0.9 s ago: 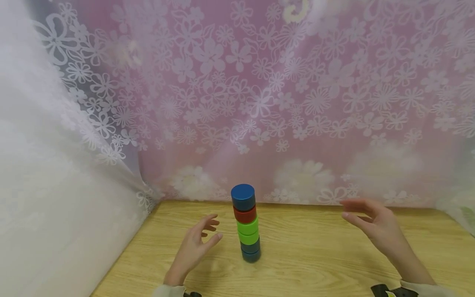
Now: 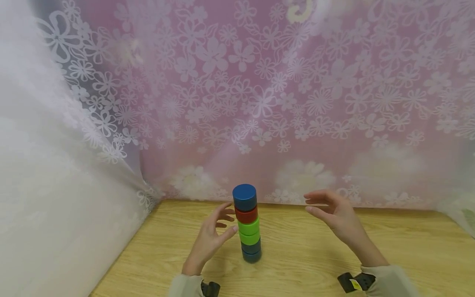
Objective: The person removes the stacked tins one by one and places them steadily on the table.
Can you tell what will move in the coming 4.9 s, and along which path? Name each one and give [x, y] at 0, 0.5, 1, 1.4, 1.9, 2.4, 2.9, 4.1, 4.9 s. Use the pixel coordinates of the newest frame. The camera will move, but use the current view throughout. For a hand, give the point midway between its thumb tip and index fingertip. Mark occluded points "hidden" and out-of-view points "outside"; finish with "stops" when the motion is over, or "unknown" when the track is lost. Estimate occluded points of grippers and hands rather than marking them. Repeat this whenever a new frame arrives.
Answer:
blue round tin: [245, 196] [245, 196] [245, 196] [245, 196] [244, 197] [250, 195] [263, 193] [288, 209] [296, 221]
left hand: [241, 213] [246, 212] [251, 212] stops
right hand: [310, 200] [294, 197] [272, 196] [259, 195] [250, 197] [255, 196] [269, 194] [292, 209] [299, 222]

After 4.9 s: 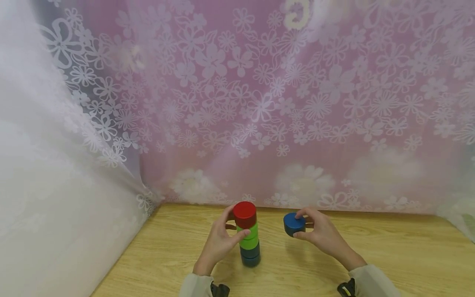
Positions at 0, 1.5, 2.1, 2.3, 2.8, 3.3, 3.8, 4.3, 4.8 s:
blue round tin: [295, 224] [294, 245] stops
left hand: [251, 215] [252, 217] [251, 216] [251, 216] [251, 220] [252, 224] stops
right hand: [298, 226] [301, 247] [292, 232] [289, 223] [280, 211] [273, 206] [259, 208] [248, 214] [246, 217]

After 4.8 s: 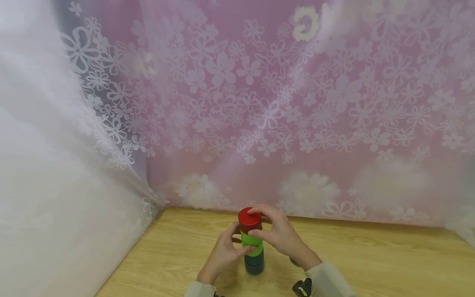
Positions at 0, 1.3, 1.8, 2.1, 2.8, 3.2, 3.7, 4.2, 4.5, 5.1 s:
red round tin: [250, 219] [269, 216] [281, 219] [286, 220] [299, 225] [305, 228] [315, 232] [317, 236] [319, 239] [321, 243]
right hand: [252, 222] [271, 216] [282, 220] [288, 222] [300, 226] [306, 231] [315, 235] [318, 240] [321, 244] [324, 248]

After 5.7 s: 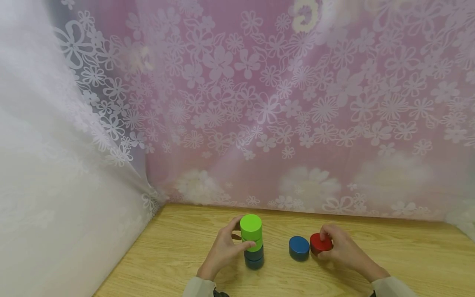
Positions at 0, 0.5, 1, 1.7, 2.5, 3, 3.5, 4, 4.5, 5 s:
green round tin: [251, 227] [251, 227] [251, 227] [251, 227] [251, 227] [251, 227] [252, 227] [251, 226] [254, 226] [266, 224]
left hand: [258, 227] [258, 228] [258, 227] [255, 232] [257, 237] stops
right hand: [325, 249] [324, 253] [321, 247] [299, 222] [284, 217] [268, 219] [257, 222] [255, 225] [257, 227] [269, 224]

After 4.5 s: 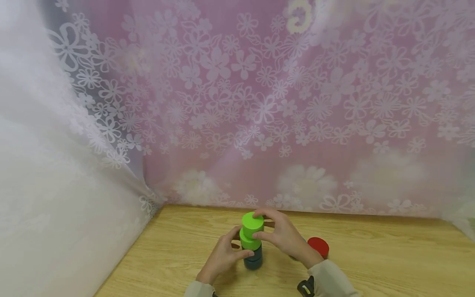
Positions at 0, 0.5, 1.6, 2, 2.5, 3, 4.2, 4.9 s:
green round tin: [253, 224] [265, 222] [284, 220] [292, 222] [299, 222] [304, 225] [321, 229] [338, 234]
right hand: [256, 225] [268, 222] [287, 220] [294, 221] [301, 222] [307, 224] [322, 229] [340, 236]

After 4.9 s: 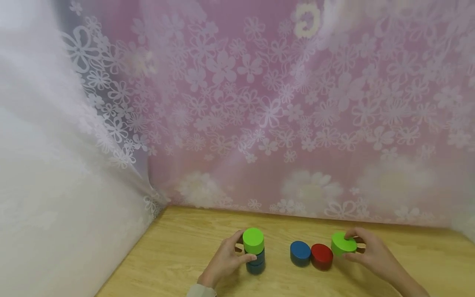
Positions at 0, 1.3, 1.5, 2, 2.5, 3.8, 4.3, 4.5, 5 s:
green round tin: [344, 244] [345, 258] stops
left hand: [261, 242] [261, 242] [261, 242] [261, 241] [261, 242] [260, 251] stops
right hand: [346, 247] [348, 259] [348, 260] [346, 257] [331, 233] [280, 230] [260, 236] [258, 237] [256, 239]

